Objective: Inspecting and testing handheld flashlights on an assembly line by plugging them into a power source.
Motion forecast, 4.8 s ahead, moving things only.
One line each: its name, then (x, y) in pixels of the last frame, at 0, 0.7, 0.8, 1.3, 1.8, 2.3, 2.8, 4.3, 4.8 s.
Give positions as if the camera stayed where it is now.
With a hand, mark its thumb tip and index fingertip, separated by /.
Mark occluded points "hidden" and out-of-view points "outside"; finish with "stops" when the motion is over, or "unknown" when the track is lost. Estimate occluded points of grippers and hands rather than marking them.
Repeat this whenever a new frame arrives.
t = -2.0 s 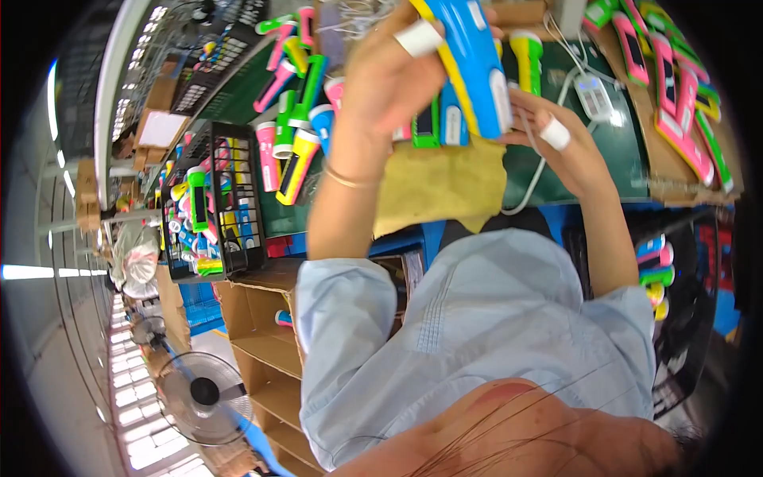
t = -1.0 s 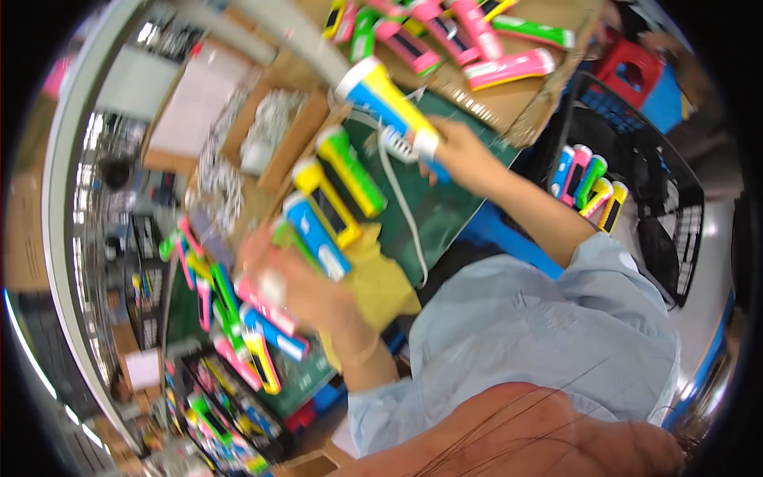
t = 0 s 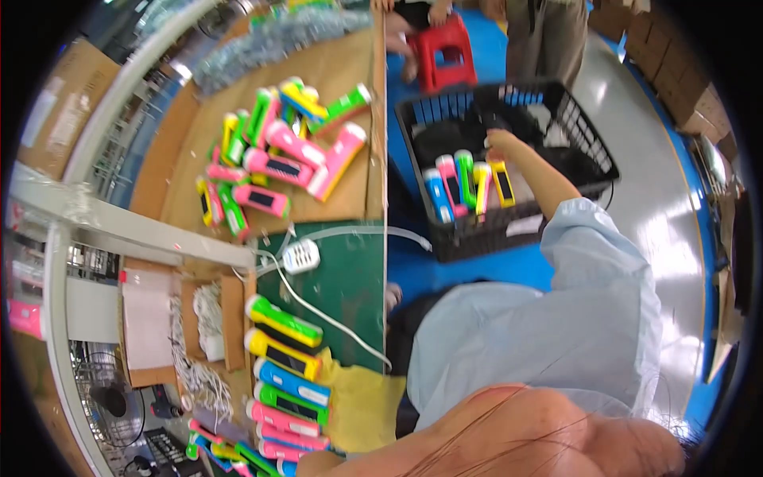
blue and pink flashlight: outside outside outside outside outside outside (250, 467) (338, 394) (351, 389)
white charging cable: (334, 322) (334, 322) (334, 322) (334, 322) (334, 322) (334, 322) (333, 341) (340, 349) (340, 349)
right hand: (482, 141)/(483, 142) (468, 125)/(461, 117) (467, 131)/(461, 125) (455, 153)/(451, 146) outside (463, 422)/(420, 444) (333, 347)/(331, 351) (434, 253)/(419, 248) (378, 302)/(358, 326)

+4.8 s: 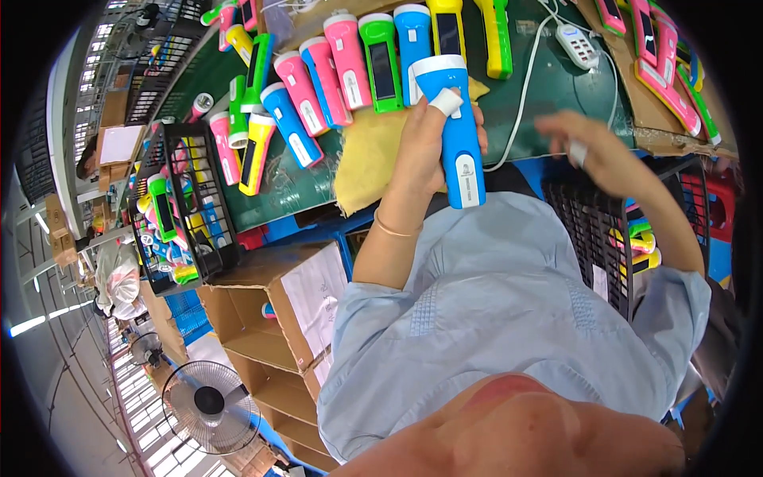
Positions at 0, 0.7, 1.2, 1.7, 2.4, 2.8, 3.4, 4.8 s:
blue and pink flashlight: (455, 131) (462, 139) (468, 153) (440, 110) (391, 71) (439, 95) (413, 100) (441, 104)
white charging cable: (521, 107) (507, 144) (509, 138) (516, 142) (513, 143) (508, 151) (528, 78) (506, 151)
left hand: (452, 91)/(463, 93) (485, 152)/(452, 117) (492, 163)/(474, 133) (439, 72)/(452, 71) (395, 12)/(355, 8) (419, 55)/(440, 49) (348, 90)/(408, 36) (477, 108)/(439, 73)
right hand: (574, 148)/(543, 127) (441, 89)/(446, 82) (450, 103)/(450, 99) (528, 110)/(513, 86) (508, 100)/(500, 91) (470, 87)/(466, 76) (452, 148)/(465, 100) (472, 85)/(487, 96)

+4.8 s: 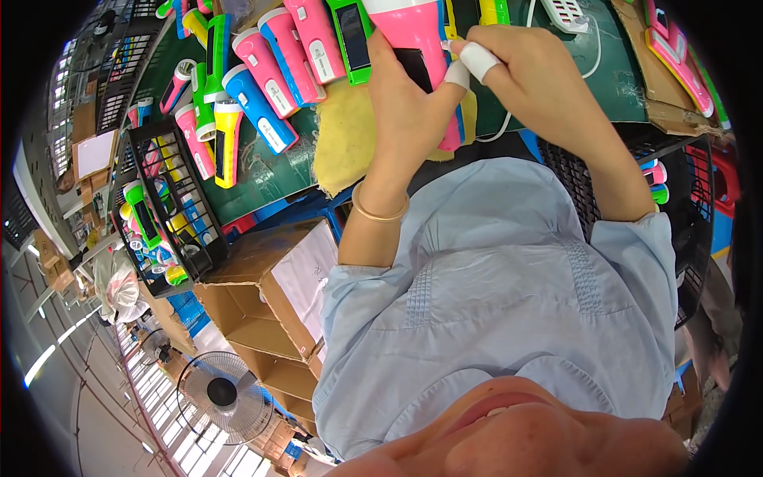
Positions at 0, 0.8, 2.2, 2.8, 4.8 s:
blue and pink flashlight: (423, 69) (422, 68) (400, 48) (411, 66) hidden
blue and pink flashlight: (175, 87) (175, 87) (175, 87) (175, 87) (154, 95)
white charging cable: (505, 124) (509, 117) (524, 50) (525, 76) (522, 58)
left hand: (468, 73)/(418, 34) (468, 70)/(413, 32) (288, 46)/(356, 17) (304, 57)/(397, 20) (140, 125)/(131, 125)
right hand: (461, 48)/(480, 60) (462, 41)/(472, 50) (434, 81)/(433, 38) (443, 84)/(427, 75) (511, 101)/(493, 87)

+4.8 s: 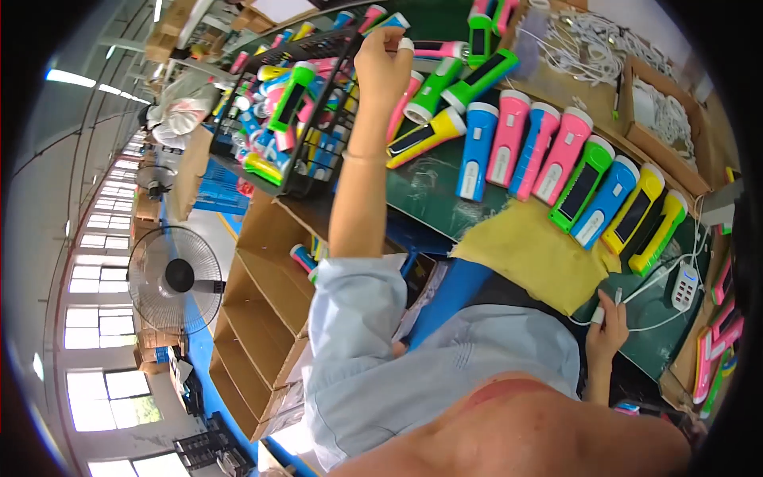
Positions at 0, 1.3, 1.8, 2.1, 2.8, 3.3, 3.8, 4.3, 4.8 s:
blue and pink flashlight: (432, 49) (615, 337) (565, 270) (571, 264) (570, 279) (566, 303) (561, 327) (562, 288) (557, 277)
white charging cable: (632, 293) (615, 313) (605, 316) (597, 321) (613, 324) (611, 324) (661, 294) (603, 323) (603, 323)
left hand: (403, 52)/(394, 41) (583, 296)/(597, 320) (598, 272)/(600, 274) (607, 242)/(618, 257) (603, 294)/(602, 264) (588, 325)/(595, 290) (586, 347)/(595, 325) (574, 310)/(586, 281) (574, 302)/(590, 270)
right hand: (601, 308)/(601, 292) (651, 292)/(646, 278) (613, 284)/(612, 274) (606, 296)/(605, 287) (633, 261)/(626, 249) (613, 277)/(614, 275) (610, 297)/(607, 291) (610, 276)/(610, 273) (621, 269)/(605, 261)

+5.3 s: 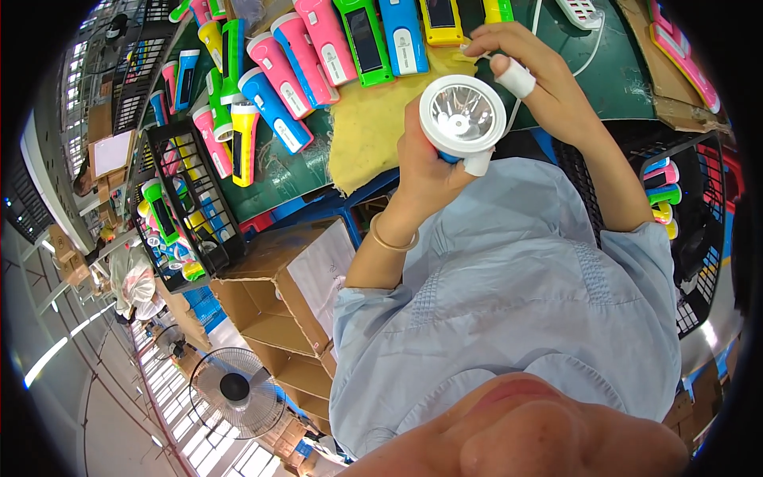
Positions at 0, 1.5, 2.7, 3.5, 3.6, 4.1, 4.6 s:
blue and pink flashlight: (457, 129) (351, 43) (379, 66) (416, 71) (421, 69) (415, 69) (368, 62)
white charging cable: (516, 107) (517, 99) (528, 44) (518, 112) (516, 113) (513, 119) (521, 102)
left hand: (490, 149)/(444, 95) outside (300, 82)/(365, 15) (419, 54)/(412, 33) (435, 65)/(404, 27) (459, 71)/(405, 33) (346, 28)/(346, 20)
right hand: (494, 61)/(475, 49) (513, 52)/(501, 44) (429, 122)/(439, 65) (487, 66)/(481, 75) (481, 60)/(471, 66) (455, 52)/(464, 56) (503, 44)/(468, 22)

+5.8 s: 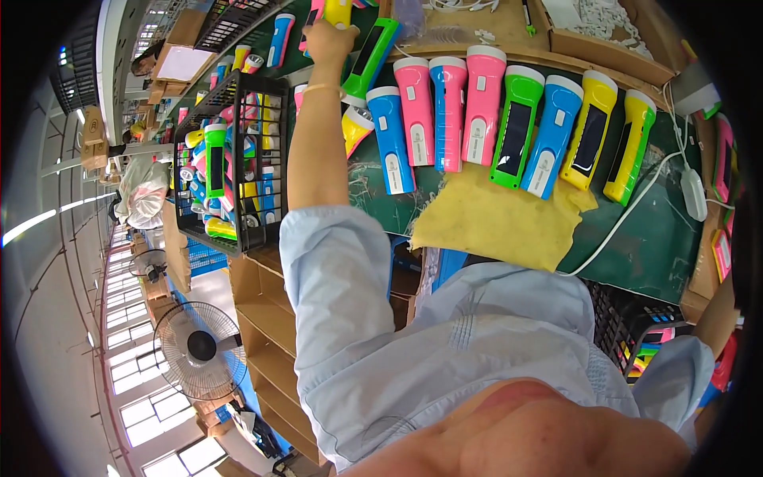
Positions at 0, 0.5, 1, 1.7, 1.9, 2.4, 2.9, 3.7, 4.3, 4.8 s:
yellow and green flashlight: (337, 17) (605, 240) (561, 246) (537, 209) (530, 206) (554, 274) (555, 261) (544, 270) (552, 252) (549, 238)
white charging cable: (620, 222) (598, 231) (575, 240) (584, 238) (589, 240) (566, 264) (606, 221) (574, 248) (566, 265) (558, 265)
left hand: (356, 30)/(329, 27) (579, 267)/(583, 189) (567, 203)/(574, 187) (569, 121)/(507, 66) (551, 116)/(512, 83) (531, 185)/(566, 166) (500, 160)/(550, 153) (550, 277)/(547, 225) (563, 256)/(556, 205) (567, 240)/(545, 182)

